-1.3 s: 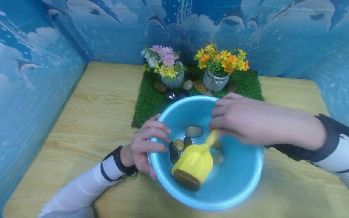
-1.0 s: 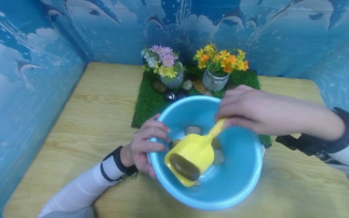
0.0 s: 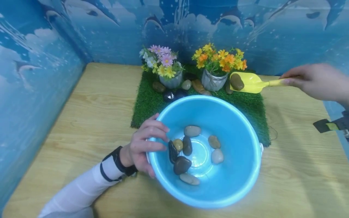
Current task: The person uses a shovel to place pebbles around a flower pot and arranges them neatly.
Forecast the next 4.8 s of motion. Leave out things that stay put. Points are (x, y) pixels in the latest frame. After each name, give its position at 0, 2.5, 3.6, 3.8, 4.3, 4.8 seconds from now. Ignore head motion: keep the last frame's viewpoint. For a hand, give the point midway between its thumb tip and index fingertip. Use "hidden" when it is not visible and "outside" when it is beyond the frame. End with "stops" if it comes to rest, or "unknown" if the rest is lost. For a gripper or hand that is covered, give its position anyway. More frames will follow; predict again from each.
yellow plastic shovel: (255, 84) (194, 122) (198, 132) (198, 134) (205, 147) (204, 157)
oblong reddish-brown pebble: (237, 82) (223, 91) stops
oblong dark brown pebble: (187, 145) (187, 145) (190, 154) (190, 156) (196, 166) (196, 177)
right hand: (281, 80) (214, 110) (212, 123) (214, 127) (217, 132) (214, 141)

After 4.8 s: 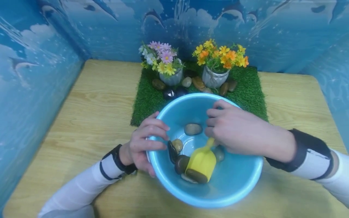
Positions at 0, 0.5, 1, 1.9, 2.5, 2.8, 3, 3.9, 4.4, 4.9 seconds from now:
yellow plastic shovel: (205, 156) (206, 154) (228, 92) (235, 93) (250, 85) (248, 77) (227, 99) (195, 148) (195, 154) (199, 155)
oblong dark brown pebble: (196, 176) (191, 177) (210, 96) (214, 94) (217, 92) stops
triangular dark brown pebble: (183, 163) (183, 163) (183, 163) (183, 163) (183, 163) (183, 163) (183, 163) (185, 166) (186, 169) (185, 172)
right hand: (215, 140) (220, 137) (256, 86) (251, 92) (272, 84) (278, 76) (255, 91) (205, 134) (199, 139) (216, 141)

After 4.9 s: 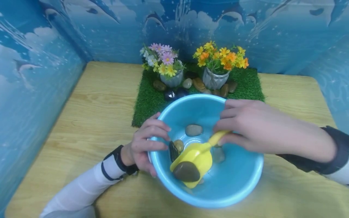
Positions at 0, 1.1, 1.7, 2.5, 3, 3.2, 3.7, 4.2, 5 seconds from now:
yellow plastic shovel: (200, 155) (263, 78) (252, 76) (280, 60) (238, 90) (212, 111) (192, 130) (191, 140) (192, 155)
triangular dark brown pebble: (187, 171) (247, 78) (236, 77) (232, 78) stops
long black pebble: (173, 151) (173, 151) (173, 151) (173, 151) (173, 151) (173, 151) (173, 151) (173, 151) (177, 166)
right hand: (216, 141) (288, 78) (269, 77) (311, 57) (272, 81) (239, 101) (208, 119) (212, 132) (212, 145)

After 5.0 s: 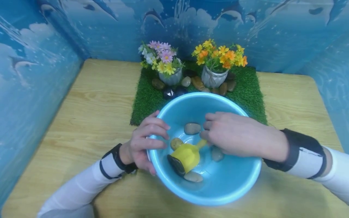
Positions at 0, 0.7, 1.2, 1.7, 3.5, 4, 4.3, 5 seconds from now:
yellow plastic shovel: (191, 153) (199, 152) (212, 158) (215, 147) (204, 86) (207, 84) (206, 95) (191, 129)
long black pebble: (176, 165) (174, 164) (186, 177) (190, 162) hidden hidden hidden (196, 79)
right hand: (211, 143) (219, 137) (234, 139) (243, 128) (221, 92) (234, 89) (236, 96) (209, 122)

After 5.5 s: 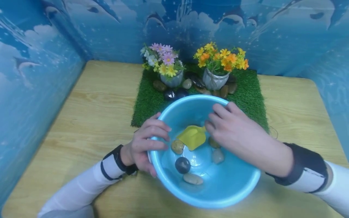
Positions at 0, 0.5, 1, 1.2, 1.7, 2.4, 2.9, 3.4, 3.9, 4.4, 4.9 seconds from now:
yellow plastic shovel: (197, 135) (189, 150) (193, 155) (197, 155) (202, 154) (217, 79) (197, 87) (195, 87) (198, 84) (211, 73) (207, 107)
round yellow-tan pebble: (178, 147) (174, 159) (177, 165) (179, 166) (178, 168) (194, 74) (181, 83) stops
right hand: (216, 129) (213, 142) (216, 139) (217, 141) (228, 137) (248, 77) (216, 86) (208, 88) (211, 86) (234, 70) (239, 97)

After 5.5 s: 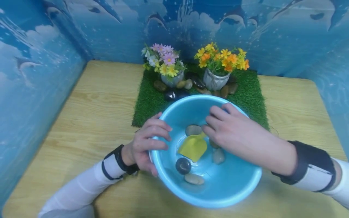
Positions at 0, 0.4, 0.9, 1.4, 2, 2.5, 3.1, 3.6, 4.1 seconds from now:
yellow plastic shovel: (197, 144) (198, 153) (194, 154) (194, 157) (202, 151) (222, 93) (215, 87) (209, 86) (211, 79)
round dark grey pebble: (183, 165) (184, 166) (182, 169) (185, 169) (184, 165) (200, 94) (201, 84) hidden hidden
right hand: (213, 133) (214, 141) (213, 141) (210, 143) (227, 137) (254, 93) (235, 93) (226, 95) (232, 88)

